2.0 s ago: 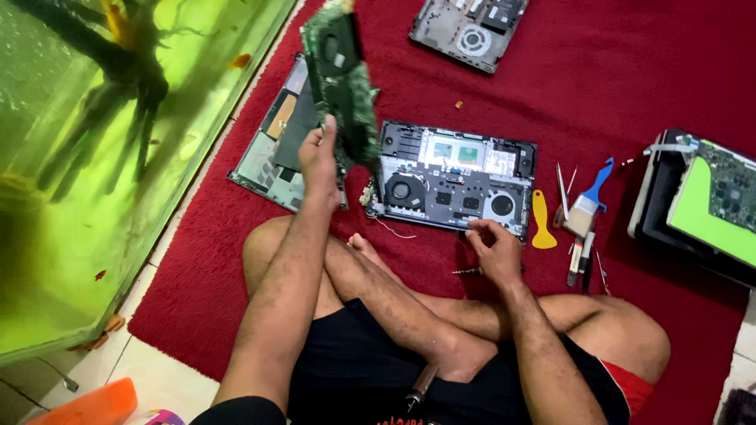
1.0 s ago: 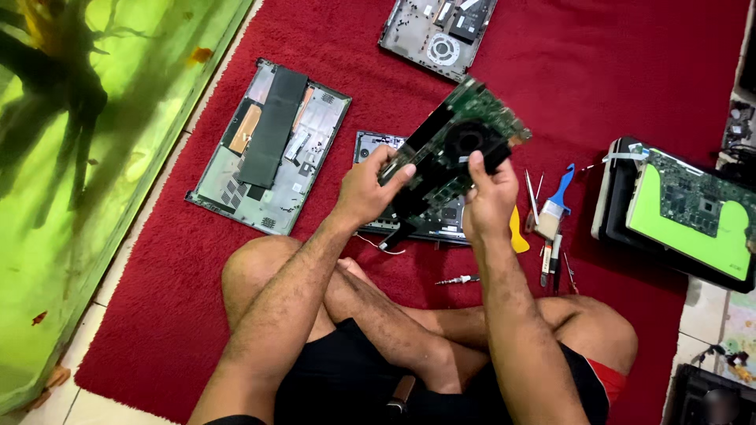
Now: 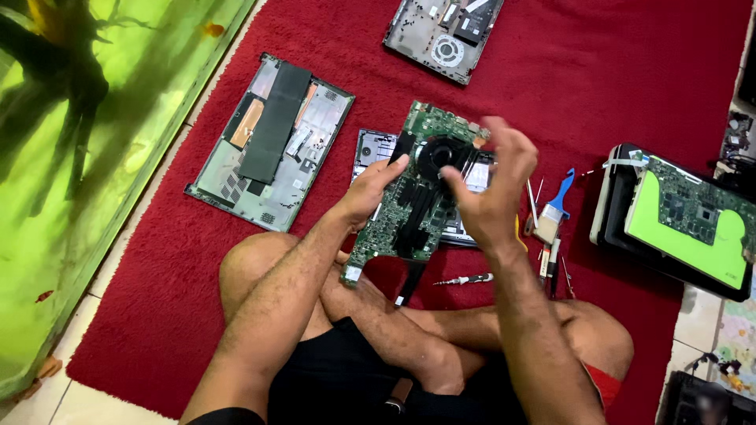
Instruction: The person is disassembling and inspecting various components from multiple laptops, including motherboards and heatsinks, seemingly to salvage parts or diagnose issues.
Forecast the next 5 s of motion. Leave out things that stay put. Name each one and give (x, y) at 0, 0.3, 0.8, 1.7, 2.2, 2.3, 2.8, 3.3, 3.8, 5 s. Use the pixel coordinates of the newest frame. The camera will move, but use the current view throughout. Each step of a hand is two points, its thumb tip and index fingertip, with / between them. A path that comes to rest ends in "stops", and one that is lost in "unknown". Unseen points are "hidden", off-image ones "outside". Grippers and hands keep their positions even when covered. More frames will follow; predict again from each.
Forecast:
green motherboard with black heatsink: (413, 189) (407, 209) (408, 214) (424, 209) (427, 209) (426, 210) (428, 214) (428, 219) (425, 222) (448, 209)
black laptop cooling fan: (441, 157) (443, 186) (447, 182) (450, 176) (449, 184) (448, 185) (448, 192) (448, 199) (447, 200) (455, 200)
left hand: (410, 152)/(420, 169) (413, 165)/(423, 188) (402, 171)/(411, 192) (412, 163)/(424, 182) (409, 170)/(422, 186) (408, 172)/(419, 186) (415, 179)/(427, 192) (416, 183)/(428, 187) (417, 180)/(430, 186) (436, 208)/(417, 218)
right hand: (442, 166)/(489, 125) (439, 166)/(442, 163) (445, 166)/(436, 161) (515, 192)/(491, 187) (468, 197)/(467, 193) (467, 198)/(464, 193) (458, 201)/(463, 190) (461, 210)/(467, 202) (464, 214)/(470, 212) (520, 192)/(523, 177)

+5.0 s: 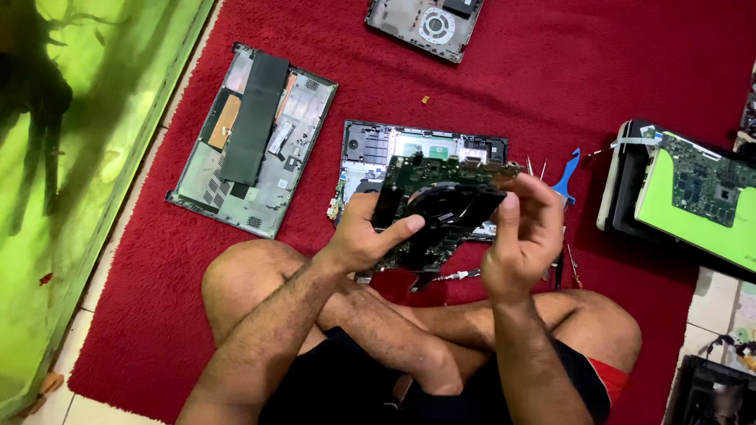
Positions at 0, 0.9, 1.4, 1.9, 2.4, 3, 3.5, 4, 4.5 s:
green motherboard with black heatsink: (435, 218) (421, 216) (416, 229) (401, 256) (396, 275) (396, 266) (413, 243) (424, 234) (418, 228)
black laptop cooling fan: (442, 209) (442, 203) (436, 199) (431, 210) hidden hidden (446, 212) (432, 212) (422, 202)
left hand: (421, 219)/(401, 230) (405, 189)/(415, 218) (393, 195)/(410, 210) (405, 185)/(423, 220) (404, 197)/(433, 215) (417, 200)/(432, 226) (426, 215)/(413, 217) (403, 205)/(407, 203) (378, 177)/(396, 189)
right hand: (513, 198)/(517, 180) (454, 188)/(459, 174) (451, 178)/(450, 163) (417, 219)/(419, 219) (422, 234)/(415, 229) (421, 224)/(420, 226) (510, 227)/(496, 210) (473, 218)/(472, 212) (459, 218)/(449, 217)

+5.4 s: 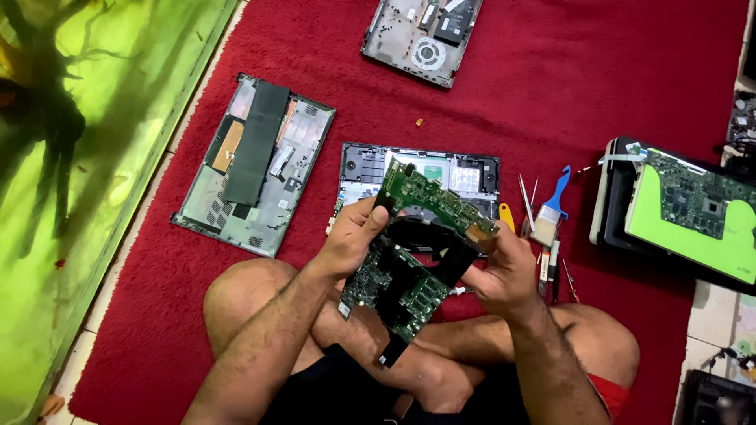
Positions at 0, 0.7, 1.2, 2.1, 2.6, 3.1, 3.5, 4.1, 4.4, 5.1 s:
green motherboard with black heatsink: (413, 254) (413, 260) (421, 270) (379, 236) (225, 149) (221, 145) (224, 150) (168, 132) (191, 113) (245, 134)
black laptop cooling fan: (418, 234) (410, 246) (415, 266) (387, 199) (348, 143) (382, 204) (376, 216) (362, 203) (268, 205) (252, 204)
left hand: (383, 207)/(404, 214) (396, 209)/(415, 214) (408, 232)/(412, 235) (383, 189)/(385, 188) (166, 131)/(173, 129) (154, 119)/(164, 110) (163, 118)/(174, 107) (99, 149)/(87, 133) (121, 143)/(133, 140) (169, 123)/(179, 120)
right hand: (456, 257)/(469, 240) (434, 258)/(459, 229) (449, 278)/(467, 263) (376, 182)/(377, 168) (359, 145)/(356, 131) (396, 195)/(379, 181) (375, 240)/(375, 194) (363, 222)/(367, 185) (283, 221)/(266, 184) (343, 207)/(340, 184)

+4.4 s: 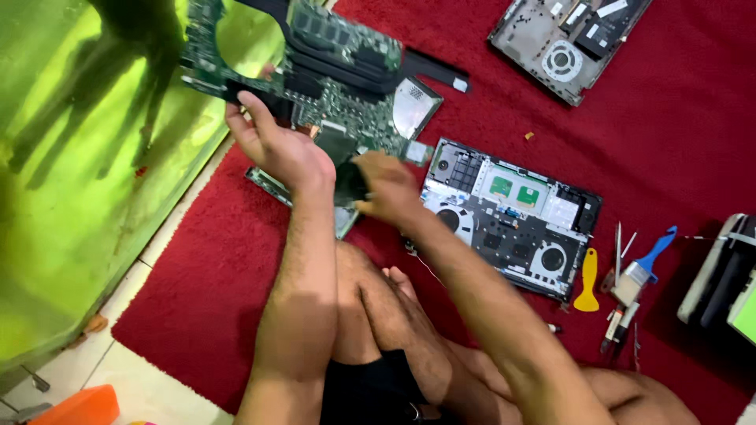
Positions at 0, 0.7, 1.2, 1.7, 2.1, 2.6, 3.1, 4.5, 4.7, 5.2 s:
green motherboard with black heatsink: (319, 77) (357, 108) (533, 249) (591, 252) (606, 266) (605, 267) (601, 256) (599, 253) (615, 258) (573, 250)
black laptop cooling fan: (347, 183) (333, 178) (322, 174) stops
small circuit board with white wire: (408, 223) (408, 223) (408, 213) (408, 203) (408, 197) (418, 215) (417, 213) (412, 214) hidden hidden
left hand: (244, 95)/(251, 92) (285, 77)/(294, 76) (495, 202)/(503, 190) (443, 220)/(431, 200) (414, 211)/(405, 194) (439, 198)/(432, 204) (426, 185)/(420, 190) (437, 181)/(429, 182) (477, 175)/(483, 189) (483, 231)/(483, 214)
right hand: (357, 203)/(351, 160) (426, 207)/(430, 182) (551, 283)/(561, 263) (572, 283)/(585, 264) (588, 294)/(606, 278) (584, 291)/(604, 281) (579, 282)/(597, 268) (581, 284)/(594, 269) (591, 289)/(597, 277) (572, 279)/(569, 269)

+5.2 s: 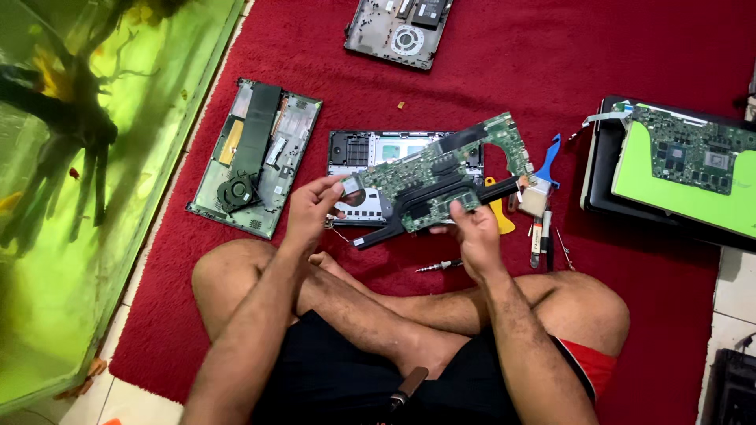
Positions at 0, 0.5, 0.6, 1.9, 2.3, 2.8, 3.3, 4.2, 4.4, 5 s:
green motherboard with black heatsink: (435, 179) (442, 176) (440, 175) (451, 159) (376, 138) (403, 166) (469, 184) (663, 183) (675, 181) (674, 178)
green motherboard with ribbon cable: (692, 150) (692, 150) (692, 150) (692, 150) (692, 150) (701, 148) (701, 137) (654, 105) (634, 109) (534, 166)
left hand: (342, 185)/(346, 173) (352, 176)/(356, 171) (349, 175)/(355, 169) (430, 204)/(437, 187) (350, 164)/(363, 160) (372, 183)/(382, 183) (446, 198)/(450, 204) (597, 197)/(613, 188) (555, 186)/(606, 173) (463, 206)/(461, 169)
right hand: (454, 207)/(453, 201) (456, 206)/(458, 202) (453, 203)/(455, 200) (474, 205)/(469, 204) (617, 184)/(645, 167) (642, 166)/(713, 161) (658, 146)/(730, 143) (585, 157)/(666, 145) (568, 161)/(648, 148) (490, 213)/(553, 203)

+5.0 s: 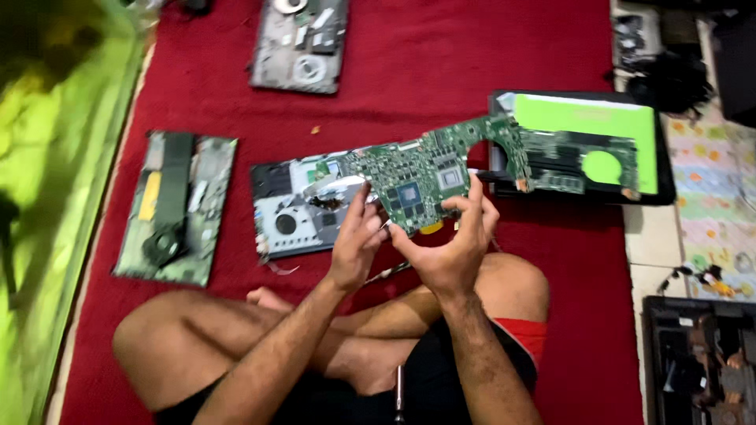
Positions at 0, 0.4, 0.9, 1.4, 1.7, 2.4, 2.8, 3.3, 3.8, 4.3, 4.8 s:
green motherboard with ribbon cable: (425, 175) (331, 248) (304, 282) (275, 290) (276, 292) (262, 296) (269, 294) (297, 288) (308, 282) (300, 283) (303, 287)
left hand: (375, 223)/(371, 187) (318, 229)/(322, 232) (320, 250)/(333, 242) (287, 239)/(317, 257) (292, 240)/(320, 257) (255, 225)/(257, 213) (271, 223)/(270, 220) (285, 221)/(291, 220) (294, 222)/(302, 222) (293, 221)/(300, 230) (300, 224)/(299, 235)
right hand: (393, 227)/(445, 206) (331, 252)/(344, 236) (273, 232)/(271, 229) (281, 233)/(281, 233) (280, 235)/(279, 235) (293, 243)/(283, 227) (292, 243)/(286, 226) (305, 241)/(301, 227) (312, 242)/(305, 229) stops

